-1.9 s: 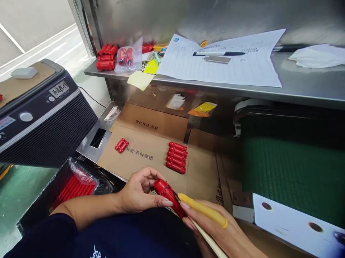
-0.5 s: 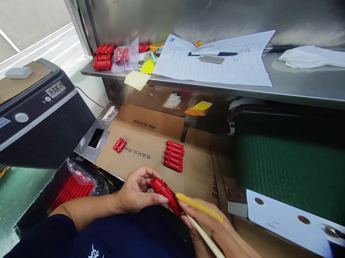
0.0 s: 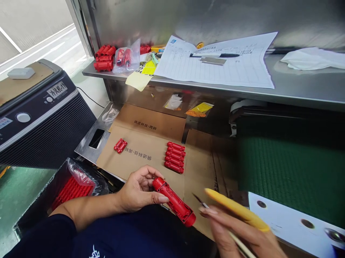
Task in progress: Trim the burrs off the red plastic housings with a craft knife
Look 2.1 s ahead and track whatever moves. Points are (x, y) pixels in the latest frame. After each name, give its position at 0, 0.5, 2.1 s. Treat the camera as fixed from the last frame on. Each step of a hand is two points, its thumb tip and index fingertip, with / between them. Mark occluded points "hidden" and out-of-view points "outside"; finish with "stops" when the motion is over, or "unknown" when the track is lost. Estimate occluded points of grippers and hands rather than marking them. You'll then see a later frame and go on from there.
cream-handled craft knife: (230, 228) (252, 219) outside
red plastic housing: (174, 201) (174, 195) (126, 149)
red plastic housing: (174, 168) (174, 168) (175, 182)
left hand: (170, 204)/(161, 179) (161, 180)/(161, 183) (176, 187)/(174, 181)

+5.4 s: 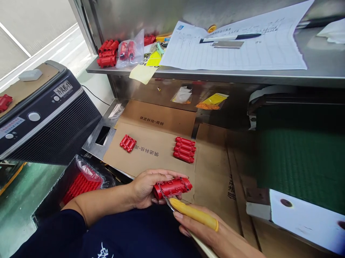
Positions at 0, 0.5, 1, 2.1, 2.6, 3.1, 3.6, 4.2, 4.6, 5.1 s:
cream-handled craft knife: hidden hidden (216, 240) (222, 236) (222, 236) (232, 238) (226, 237) (216, 240) (221, 241) (220, 242)
red plastic housing: (172, 188) (173, 190) (168, 175) (170, 178) (168, 178) (171, 183) (178, 188) (176, 190) (178, 194) (178, 195)
left hand: (177, 177)/(187, 178) (178, 180)/(188, 181) (167, 167)/(162, 160) (171, 178)/(158, 168) (166, 177)/(155, 167) (171, 177)/(161, 169) (179, 190)/(165, 177) (182, 199)/(168, 184) (180, 199)/(166, 180) (182, 201)/(166, 182)

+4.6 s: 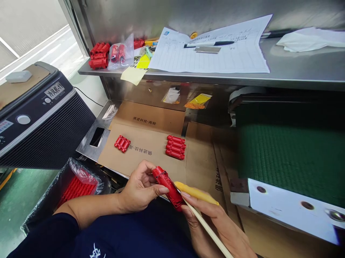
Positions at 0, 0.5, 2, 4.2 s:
cream-handled craft knife: (206, 227) (205, 227) (221, 226) (204, 227)
red plastic housing: (169, 188) (169, 189) (162, 175) (161, 174)
left hand: (170, 192)/(157, 176) (172, 194)/(158, 177) (170, 181)/(159, 172) (170, 185)/(160, 173)
right hand: (183, 205)/(180, 195) (183, 203)/(178, 195) (195, 208)/(191, 193) (187, 205)/(177, 190)

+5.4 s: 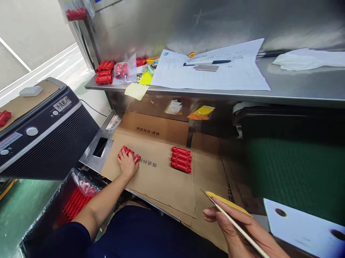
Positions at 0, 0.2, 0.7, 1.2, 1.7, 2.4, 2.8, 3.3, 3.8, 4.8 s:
cream-handled craft knife: (254, 244) (259, 241) outside (280, 247) outside outside outside outside outside (249, 252)
red plastic housing: (181, 167) (181, 167) (189, 171) (212, 203) (196, 201) (185, 207) (173, 198) (177, 198) (177, 197) (174, 196)
left hand: (137, 162)/(130, 154) (136, 159)/(125, 147) (183, 173)/(181, 169) (186, 209)/(170, 194) (185, 207)/(167, 183) (170, 183)/(163, 183) (169, 188)/(160, 172) (170, 187)/(162, 175) (169, 185)/(162, 176) (168, 184)/(161, 176)

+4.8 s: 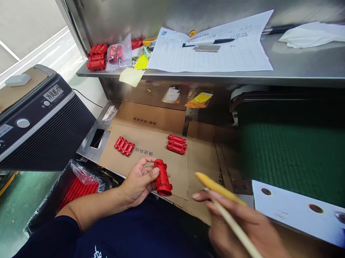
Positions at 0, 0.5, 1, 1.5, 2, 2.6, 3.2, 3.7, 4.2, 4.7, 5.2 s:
cream-handled craft knife: (234, 226) (203, 228) (201, 226) (257, 229) (226, 228) (219, 237) (219, 235) (216, 236) (263, 226) (245, 221) (239, 237)
red plastic housing: (162, 177) (166, 183) (167, 182) (168, 192) (161, 178) (164, 183) (163, 181) (162, 178) (165, 184) (163, 178) (165, 183)
left hand: (162, 169)/(156, 163) (173, 191)/(160, 179) (173, 191)/(160, 178) (169, 185)/(166, 172) (170, 184)/(161, 174) (172, 190)/(163, 178) (170, 187)/(162, 177) (169, 183)/(157, 166) (172, 192)/(165, 165) (166, 182)/(160, 161) (165, 180)/(160, 163)
right hand: (202, 202)/(198, 194) (180, 198)/(174, 191) (182, 198)/(177, 192) (207, 191)/(203, 186) (195, 204)/(191, 191) (194, 210)/(185, 199) (192, 209)/(185, 194) (192, 210)/(180, 197) (196, 192)/(191, 189) (227, 209)/(211, 208) (197, 205)/(190, 197)

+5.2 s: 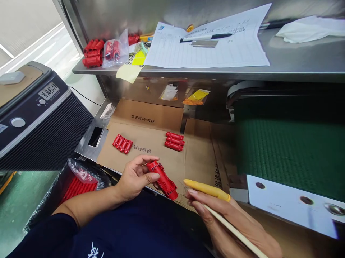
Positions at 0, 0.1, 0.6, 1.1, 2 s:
cream-handled craft knife: (233, 229) (220, 228) (218, 227) (216, 226) (213, 223)
red plastic housing: (162, 180) (163, 180) (165, 180) (167, 183) (169, 189)
left hand: (162, 176)/(157, 160) (162, 176)/(157, 160) (163, 178)/(158, 160) (165, 177)/(161, 162) (172, 197)/(166, 173)

